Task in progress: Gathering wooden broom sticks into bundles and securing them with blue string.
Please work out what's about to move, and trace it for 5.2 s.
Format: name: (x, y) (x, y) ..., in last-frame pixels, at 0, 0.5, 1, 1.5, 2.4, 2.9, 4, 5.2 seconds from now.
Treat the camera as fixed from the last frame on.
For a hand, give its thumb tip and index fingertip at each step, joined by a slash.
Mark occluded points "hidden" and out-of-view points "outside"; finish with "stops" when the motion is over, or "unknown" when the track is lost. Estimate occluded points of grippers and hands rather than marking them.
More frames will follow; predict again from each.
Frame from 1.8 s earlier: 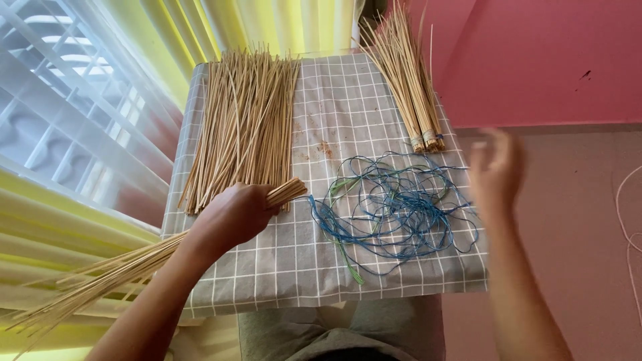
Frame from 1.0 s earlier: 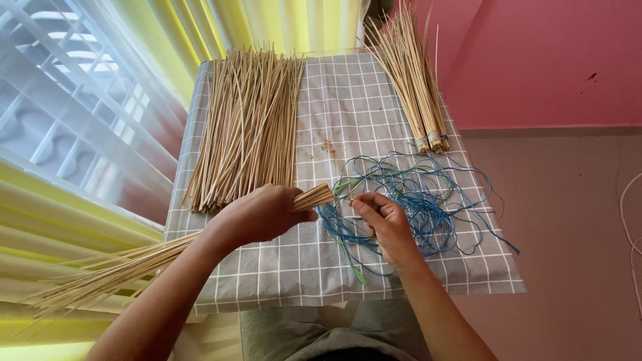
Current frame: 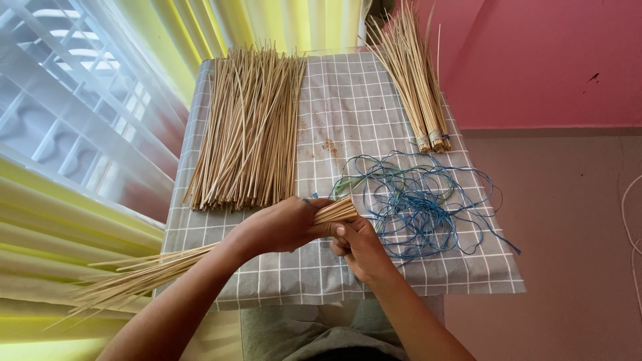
bundle of wooden broom sticks: (196, 257) (178, 245) (195, 251) (176, 241) (196, 257) (182, 250) (188, 249) (189, 247)
length of blue string: (336, 229) (342, 224) (340, 221) (329, 220) (346, 234) (330, 223) (342, 229) (331, 216)
left hand: (343, 235)/(330, 211) (324, 224)/(290, 217) (353, 255)/(322, 241) (330, 233)/(302, 223) (348, 261)/(315, 258) (323, 227)/(315, 226) (335, 239)/(324, 237) (327, 232)/(306, 235)
right hand: (335, 223)/(333, 222) (350, 232)/(353, 224) (340, 205)/(340, 203) (348, 242)/(346, 232) (350, 219)/(347, 219) (342, 237)/(340, 225) (345, 214)/(338, 207) (337, 225)/(330, 223)

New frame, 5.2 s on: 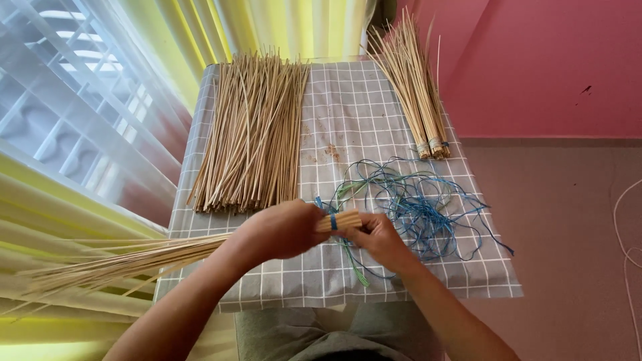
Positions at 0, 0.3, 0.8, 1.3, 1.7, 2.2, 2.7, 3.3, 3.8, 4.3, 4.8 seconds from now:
bundle of wooden broom sticks: (193, 249) (181, 242) (194, 247) (189, 246) (183, 238) (195, 251) (183, 240) (197, 255) (192, 250) (200, 258) (182, 241)
length of blue string: (333, 221) (330, 224) (333, 214) (339, 221) (323, 195) (345, 229) (326, 201) (343, 221) (346, 224) (349, 229) (323, 199)
left hand: (329, 237)/(308, 239) (320, 231)/(304, 234) (328, 227)/(307, 231) (331, 233)/(318, 231) (318, 202)/(302, 207) (339, 240)/(322, 240) (320, 209)/(308, 210) (337, 233)/(326, 236) (337, 233)/(321, 235) (343, 241)/(323, 245) (317, 205)/(304, 210)
right hand: (339, 229)/(332, 228) (345, 238)/(345, 229) (337, 226)/(333, 227) (345, 207)/(339, 200) (338, 233)/(335, 227) (345, 211)/(341, 205) (344, 230)/(343, 221) (349, 223)/(346, 217) (350, 210)/(344, 201) (350, 208)/(345, 201) (344, 239)/(342, 229)

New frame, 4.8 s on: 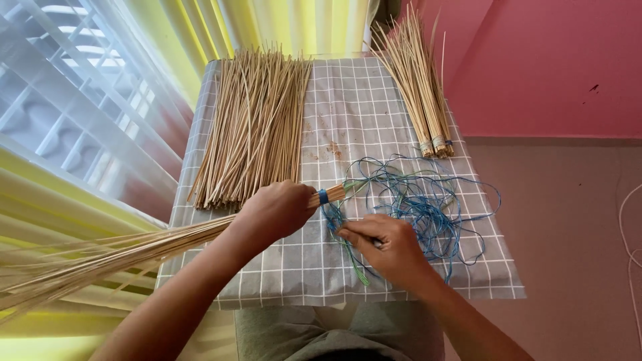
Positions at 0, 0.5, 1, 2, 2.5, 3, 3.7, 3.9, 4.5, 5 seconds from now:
bundle of wooden broom sticks: (181, 240) (198, 260) (180, 244) (181, 244) (204, 260) (184, 271) (249, 272) stops
length of blue string: (323, 198) (352, 238) (322, 203) (328, 207) (351, 236) (337, 215) (343, 220) stops
left hand: (317, 204)/(304, 208) (344, 248)/(327, 253) (318, 208)/(303, 217) (319, 214)/(303, 217) (351, 253)/(324, 254) (348, 236)/(318, 252) (352, 242)/(327, 261) stops
right hand: (344, 238)/(342, 228) (349, 210)/(345, 202) (346, 245)/(344, 234) (361, 242)/(353, 230) (349, 213)/(344, 208) (357, 238)/(356, 224) (359, 240)/(356, 235) (359, 238)/(355, 233) stops

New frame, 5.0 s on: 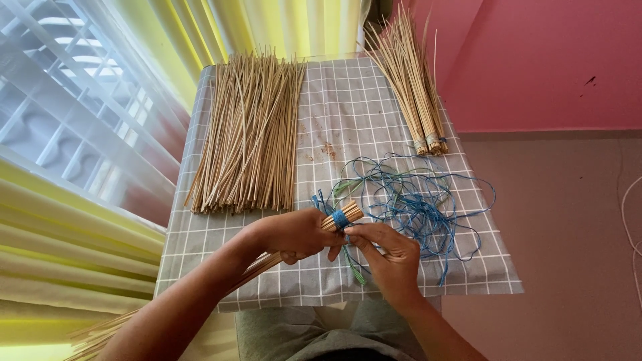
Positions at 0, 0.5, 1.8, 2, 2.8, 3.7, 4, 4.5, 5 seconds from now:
bundle of wooden broom sticks: (246, 275) (245, 279) (247, 275) (257, 271) (222, 272) (223, 273) (227, 263) (226, 254) (237, 256)
left hand: (346, 244)/(325, 260) (351, 251)/(326, 268) (334, 219)/(335, 215) (345, 217)/(341, 215) (344, 239)/(334, 211) (338, 215)/(333, 212) (343, 223)/(339, 220) (338, 209)/(337, 201) (344, 211)/(343, 206)
right hand: (353, 240)/(351, 230) (348, 234)/(346, 227) (347, 229)/(342, 222) (347, 229)/(340, 223) (350, 217)/(345, 213) (347, 218)/(340, 217) (348, 216)/(343, 214) (344, 198)/(341, 199) (349, 201)/(348, 195)

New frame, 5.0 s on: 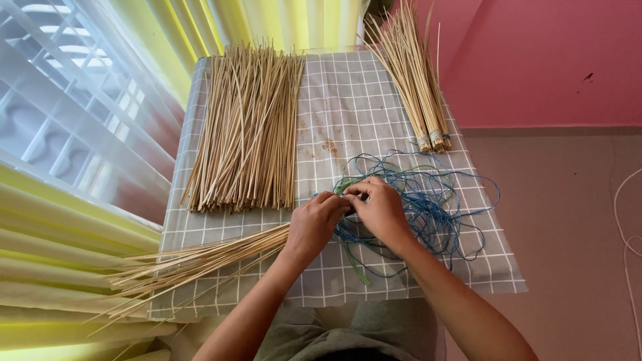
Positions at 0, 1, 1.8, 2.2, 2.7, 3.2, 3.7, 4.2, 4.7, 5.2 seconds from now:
bundle of wooden broom sticks: (233, 253) (233, 253) (233, 253) (233, 253) (233, 253) (233, 253) (232, 256) (231, 257) (230, 265) (228, 267)
right hand: (349, 198)/(349, 192) (345, 200)/(347, 194) (357, 208)/(356, 199) (356, 210)/(357, 198) (361, 217)/(355, 204) (360, 222)/(352, 205) (361, 220)/(353, 204) (362, 218)/(357, 205) (355, 214)/(359, 208) (348, 214)/(350, 211)

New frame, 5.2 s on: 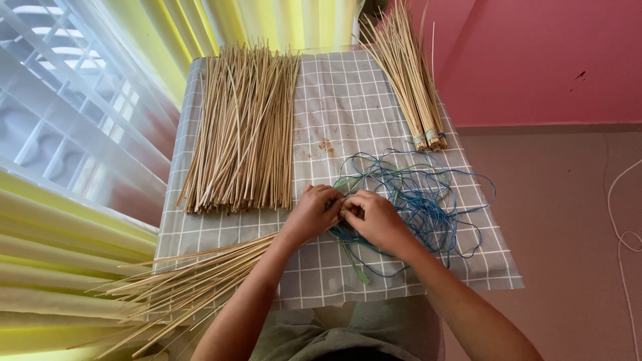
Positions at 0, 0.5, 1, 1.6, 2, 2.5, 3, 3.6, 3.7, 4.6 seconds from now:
right hand: (344, 214)/(346, 210) (352, 203)/(354, 198) (351, 202)/(354, 197) (350, 209)/(351, 200) (347, 210)/(350, 202) (350, 208)/(348, 202) (347, 211)/(351, 205) (345, 213)/(348, 206) (347, 215)/(349, 208) (347, 224)/(350, 216)

